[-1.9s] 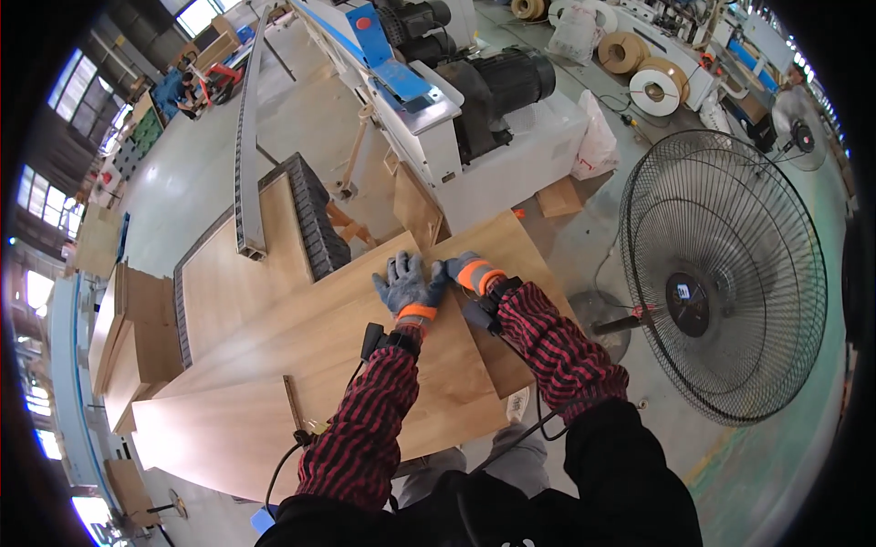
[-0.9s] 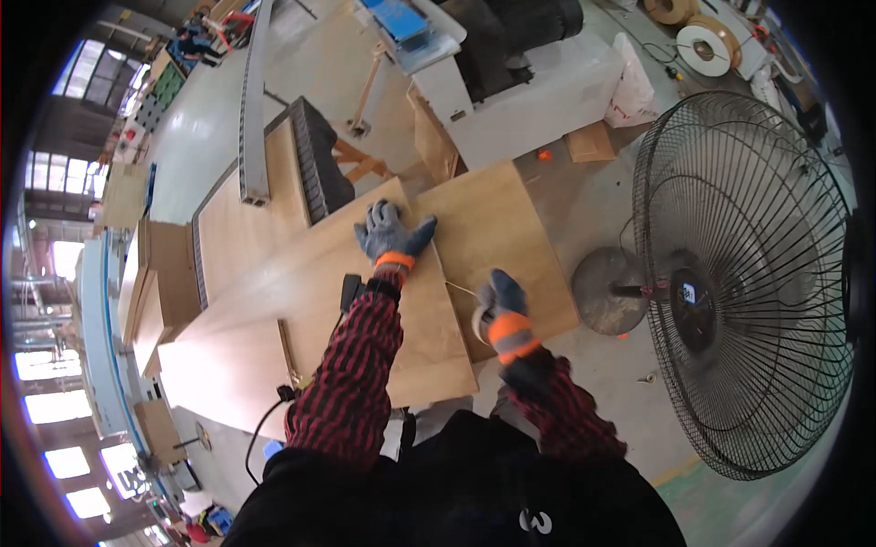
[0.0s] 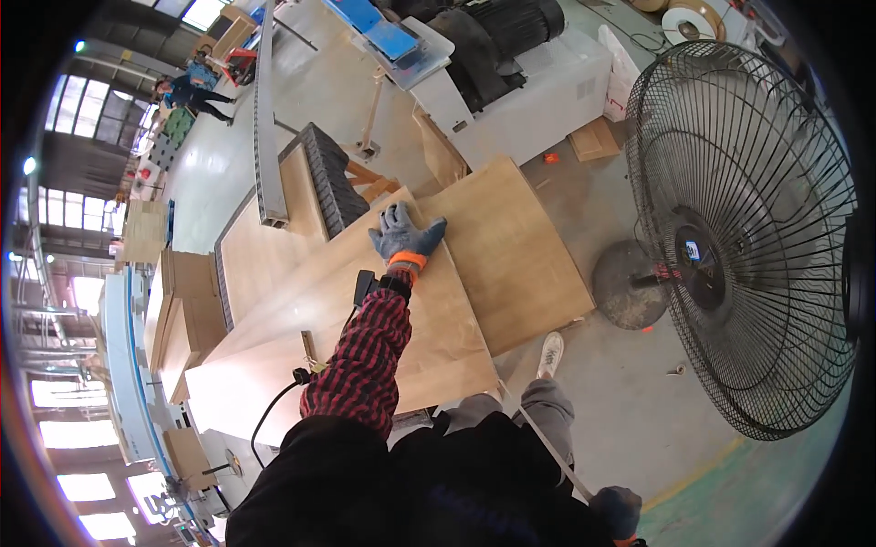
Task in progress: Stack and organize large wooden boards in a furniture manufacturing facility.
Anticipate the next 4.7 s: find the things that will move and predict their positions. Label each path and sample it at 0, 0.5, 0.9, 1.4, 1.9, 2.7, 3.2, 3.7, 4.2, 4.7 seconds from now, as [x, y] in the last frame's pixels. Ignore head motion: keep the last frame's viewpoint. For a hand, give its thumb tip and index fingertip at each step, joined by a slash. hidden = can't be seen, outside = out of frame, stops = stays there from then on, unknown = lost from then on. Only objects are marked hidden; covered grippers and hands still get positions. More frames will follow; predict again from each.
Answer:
long light wooden board: [246, 383] [246, 383] [246, 383] [246, 383] [246, 383] [246, 383] [246, 383] [246, 383] [253, 394] [272, 422]
thin beige edge-banding strip: [564, 465] [606, 489] [595, 411] [576, 332] [594, 385] [310, 494] [261, 463] [226, 420] [205, 345] [218, 322]
left hand: [440, 223]/[400, 204] [463, 199]/[433, 174] [509, 157]/[499, 158] [552, 194]/[547, 174] [580, 377]/[588, 350] [323, 495]/[321, 485] [273, 474]/[271, 466] [225, 435]/[230, 429] [201, 399]/[199, 402] [204, 416]/[204, 416]
right hand: [599, 500]/[599, 508] [620, 458]/[615, 475] [593, 272]/[595, 287] [583, 294]/[579, 302] [621, 338]/[604, 355] [303, 500]/[310, 500] [258, 472]/[263, 472] [223, 416]/[225, 416] [193, 335]/[195, 338] [217, 325]/[221, 322]

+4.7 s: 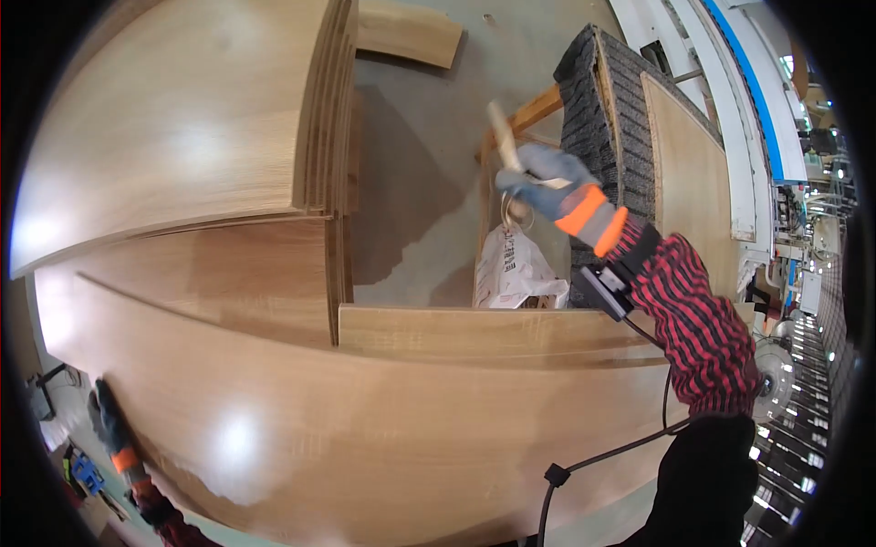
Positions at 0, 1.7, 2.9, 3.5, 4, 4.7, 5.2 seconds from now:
long light wooden board: [397, 444] [394, 508] [526, 444] [539, 500] [651, 235] hidden hidden
thin beige edge-banding strip: [512, 175] [600, 340] hidden hidden hidden hidden hidden
left hand: [104, 394]/[98, 385] [169, 430]/[159, 419] [218, 522]/[229, 482] unknown
right hand: [506, 183]/[518, 182] [599, 344]/[594, 350] [647, 444]/[651, 451] [672, 431]/[663, 413] [677, 397]/[662, 375] [619, 56]/[593, 53] [671, 54]/[646, 44]

